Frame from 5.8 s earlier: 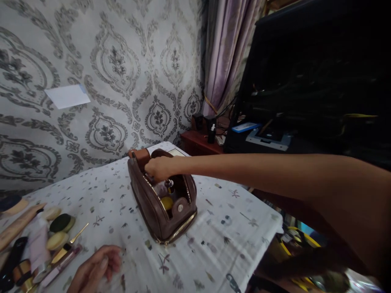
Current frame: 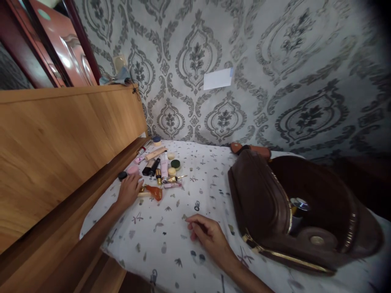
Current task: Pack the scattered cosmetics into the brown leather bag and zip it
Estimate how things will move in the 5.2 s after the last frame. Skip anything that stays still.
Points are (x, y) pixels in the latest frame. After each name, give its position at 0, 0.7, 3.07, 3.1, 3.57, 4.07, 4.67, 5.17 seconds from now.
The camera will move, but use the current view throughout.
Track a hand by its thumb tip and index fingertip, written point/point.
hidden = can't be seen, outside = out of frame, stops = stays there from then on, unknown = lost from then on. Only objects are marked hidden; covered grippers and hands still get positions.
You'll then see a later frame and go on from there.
orange perfume bottle with gold cap: (155, 193) (155, 192) (362, 247) outside outside (339, 222) (313, 237) (311, 238)
brown leather bag: (299, 213) (299, 213) (299, 213) (299, 213) (301, 210) (298, 208) (295, 205) (292, 206)
left hand: (142, 181)/(143, 179) (151, 191)/(160, 188) (279, 229)/(296, 227) (287, 232)/(313, 231) (294, 258)/(336, 262) unknown
right hand: (189, 223)/(185, 225) (192, 224)/(185, 225) outside/(384, 227) outside (381, 210)/(388, 208) (335, 215)/(340, 227) (321, 236)/(329, 242) (324, 235)/(332, 245)

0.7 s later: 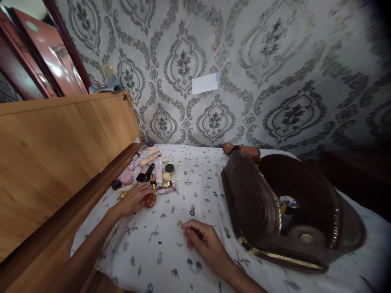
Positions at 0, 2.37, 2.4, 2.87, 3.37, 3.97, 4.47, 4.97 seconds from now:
orange perfume bottle with gold cap: (149, 199) (341, 244) outside (367, 204) (323, 219) (303, 235) (302, 236) (318, 222)
brown leather bag: (287, 210) (287, 210) (287, 210) (285, 209) (283, 208) (281, 206) stops
left hand: (146, 198)/(155, 194) (267, 230)/(283, 227) (275, 233)/(299, 230) (286, 259)/(325, 259) unknown
right hand: (186, 231)/(180, 232) (374, 243)/(359, 223) outside/(382, 218) (358, 205)/(364, 202) (320, 212)/(325, 223) (310, 233)/(318, 239) (313, 231)/(321, 241) (309, 197)/(315, 211)

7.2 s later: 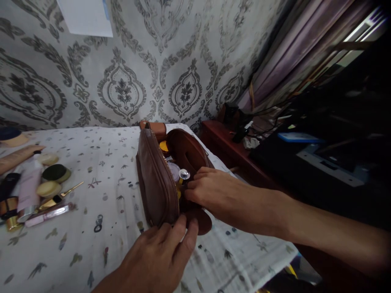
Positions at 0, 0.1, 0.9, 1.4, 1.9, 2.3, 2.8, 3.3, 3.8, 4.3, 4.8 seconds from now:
left hand: (177, 244)/(194, 221) (176, 243)/(194, 221) (175, 245)/(194, 222) (174, 244)/(194, 222) (173, 241)/(193, 221) (170, 236)/(191, 220) (171, 242)/(193, 217) outside/(181, 263) (93, 213)/(104, 207) (62, 205)/(71, 203) (22, 205)/(33, 209)
right hand: (197, 201)/(198, 209) (197, 200)/(197, 208) (194, 183)/(187, 185) (188, 183)/(187, 184) (187, 179)/(187, 182) (177, 169)/(175, 172) (205, 154)/(190, 154) (190, 283)/outside (92, 265)/(83, 257) (56, 262)/(60, 251) (61, 263)/(59, 256)

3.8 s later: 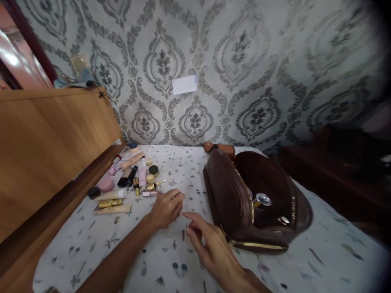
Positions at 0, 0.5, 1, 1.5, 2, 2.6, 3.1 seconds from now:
pink lip gloss tube: (150, 194) (150, 194) (150, 194) (156, 195) (169, 203) (170, 201) (171, 200)
left hand: (181, 200)/(186, 201) (161, 190)/(163, 191) (147, 182)/(147, 187) (155, 196)/(153, 196) (166, 210)/(166, 204) (166, 206)/(167, 199) (169, 204)/(170, 197)
right hand: (189, 227)/(181, 221) (164, 219)/(162, 216) (165, 221)/(161, 219) (167, 216)/(165, 210) (174, 205)/(175, 200) (176, 203)/(177, 200) (181, 200)/(178, 208)

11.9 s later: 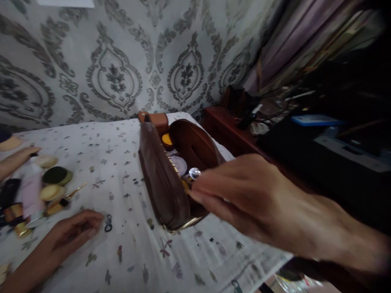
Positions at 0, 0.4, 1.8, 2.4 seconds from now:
gold Eiffel Tower-shaped bottle: (60, 204) (60, 204) (63, 216) (51, 238)
left hand: (99, 226)/(103, 222) (98, 226)/(103, 221) (70, 208)/(72, 214) outside/(1, 211)
right hand: (197, 192)/(214, 213) (129, 281)/outside (83, 238)/(90, 244) (81, 242)/(89, 247)

